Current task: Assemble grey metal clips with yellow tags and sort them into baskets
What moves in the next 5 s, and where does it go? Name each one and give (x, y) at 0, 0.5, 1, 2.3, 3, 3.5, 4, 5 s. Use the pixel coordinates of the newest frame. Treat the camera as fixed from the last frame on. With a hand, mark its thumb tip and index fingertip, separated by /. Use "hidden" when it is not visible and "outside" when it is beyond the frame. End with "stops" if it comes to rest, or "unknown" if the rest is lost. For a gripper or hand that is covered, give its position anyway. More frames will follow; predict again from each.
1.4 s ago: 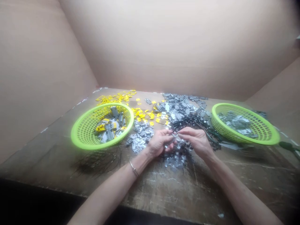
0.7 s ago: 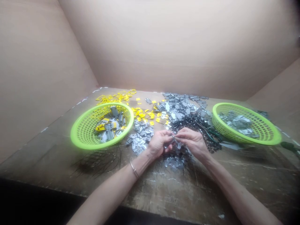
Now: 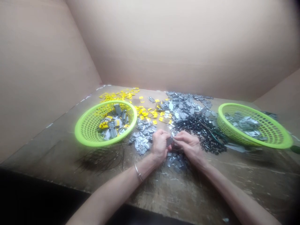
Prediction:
grey metal clip: (170, 141) (171, 140) (170, 137) (177, 135) (180, 137) (168, 131) (171, 134) (173, 137)
left hand: (172, 135)/(169, 136) (174, 134)/(171, 135) (170, 129)/(171, 136) (180, 139)/(179, 140) (184, 142)/(184, 135) (171, 130)/(167, 129) (174, 134)/(171, 131) (175, 137)/(170, 126)
right hand: (176, 140)/(173, 141) (177, 139)/(176, 138) (177, 146)/(169, 146) (184, 134)/(182, 136) (181, 138)/(183, 142) (194, 130)/(193, 131) (192, 135)/(191, 136) (181, 140)/(178, 141)

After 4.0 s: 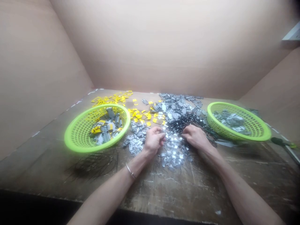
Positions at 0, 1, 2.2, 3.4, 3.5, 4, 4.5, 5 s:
grey metal clip: (164, 134) (166, 138) (168, 137) (169, 136) (169, 136) (166, 140) (165, 135) (150, 125)
left hand: (167, 134)/(164, 131) (167, 137)/(163, 126) (172, 141)/(170, 136) (172, 138)/(170, 134) (172, 139)/(170, 137) (169, 138)/(168, 135) (167, 132)/(167, 128) (147, 118)/(145, 111)
right hand: (184, 134)/(184, 135) (174, 140)/(170, 141) (175, 138)/(173, 139) (175, 137)/(174, 133) (176, 137)/(173, 135) (173, 139)/(169, 138) (171, 135)/(168, 134) (165, 133)/(162, 131)

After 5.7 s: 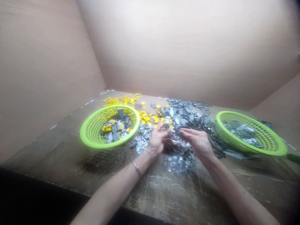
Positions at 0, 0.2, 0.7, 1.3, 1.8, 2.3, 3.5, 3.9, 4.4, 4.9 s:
grey metal clip: (170, 133) (175, 137) (175, 137) (171, 135) (169, 134) (160, 136) (175, 143) (176, 139) (176, 141) (176, 139)
left hand: (170, 131)/(168, 123) (173, 134)/(170, 126) (173, 134)/(169, 127) (171, 132)/(172, 129) (176, 139)/(175, 136) (163, 132)/(161, 130) (172, 142)/(176, 140) (171, 142)/(177, 141) (173, 142)/(176, 144) (178, 142)/(179, 144)
right hand: (183, 132)/(181, 129) (181, 135)/(180, 132) (179, 135)/(175, 132) (175, 140)/(172, 138) (173, 141)/(169, 134) (178, 146)/(178, 146) (177, 143)/(183, 148) (179, 145)/(184, 147) (178, 144)/(182, 145) (179, 137)/(181, 141)

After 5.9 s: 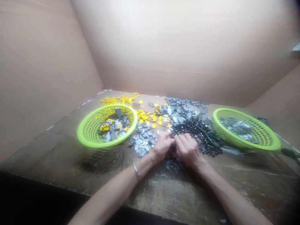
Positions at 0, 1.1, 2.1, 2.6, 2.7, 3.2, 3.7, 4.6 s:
grey metal clip: (173, 139) (167, 133) (170, 136) (169, 138) (169, 137) (169, 138) (169, 138) (168, 135)
yellow tag: (169, 126) hidden (171, 133) stops
left hand: (178, 142)/(176, 141) (171, 135)/(172, 134) (170, 136)/(172, 136) (170, 137)/(171, 139) (169, 137)/(171, 138) (171, 137)/(172, 138) (170, 136)/(172, 137) (170, 134)/(169, 138)
right hand: (178, 142)/(174, 139) (165, 124)/(166, 126) (175, 138)/(170, 135) (174, 139)/(167, 136) (173, 139)/(167, 136) (174, 138)/(168, 136) (174, 138)/(168, 135) (174, 139)/(169, 134)

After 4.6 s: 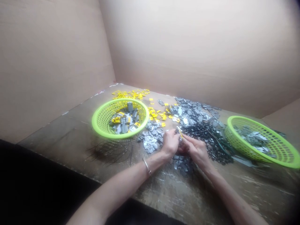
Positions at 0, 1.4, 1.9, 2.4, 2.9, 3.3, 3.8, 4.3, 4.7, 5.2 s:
dark scissors: (221, 144) (221, 144) (221, 144) (221, 144) (221, 144) (218, 139) (222, 142) (195, 148) (200, 145) (200, 145)
left hand: (182, 135)/(180, 138) (181, 135)/(180, 140) (182, 136)/(183, 140) (183, 135)/(184, 139) (182, 136)/(180, 137) (181, 131)/(181, 134) (185, 135)/(183, 138) (188, 140)/(190, 136) (186, 138)/(187, 132) (183, 136)/(185, 130)
right hand: (186, 140)/(180, 135) (186, 140)/(180, 140) (187, 140)/(180, 139) (185, 139)/(179, 140) (179, 142)/(178, 145) (217, 140)/(217, 139) (221, 138)/(225, 143) (203, 154)/(197, 159) (207, 156)/(201, 157) (207, 156)/(203, 149)

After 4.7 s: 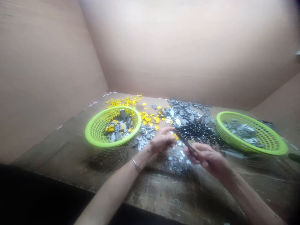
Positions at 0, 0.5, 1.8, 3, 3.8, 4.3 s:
grey metal clip: (172, 138) (170, 135) (167, 134) (180, 136) (177, 139) (171, 133)
yellow tag: (175, 137) (172, 133) (170, 136) (182, 137) (178, 138) (173, 131)
dark scissors: (187, 144) (188, 144) (179, 129) (196, 126) (189, 130) (192, 134)
left hand: (176, 139)/(178, 133) (173, 137)/(175, 131) (166, 127)/(169, 126) (181, 136)/(185, 136) (178, 138)/(179, 143) (175, 135)/(174, 137)
right hand: (195, 154)/(190, 155) (196, 153)/(192, 148) (172, 138)/(174, 136) (189, 137)/(188, 133) (183, 141)/(182, 138) (194, 143)/(188, 134)

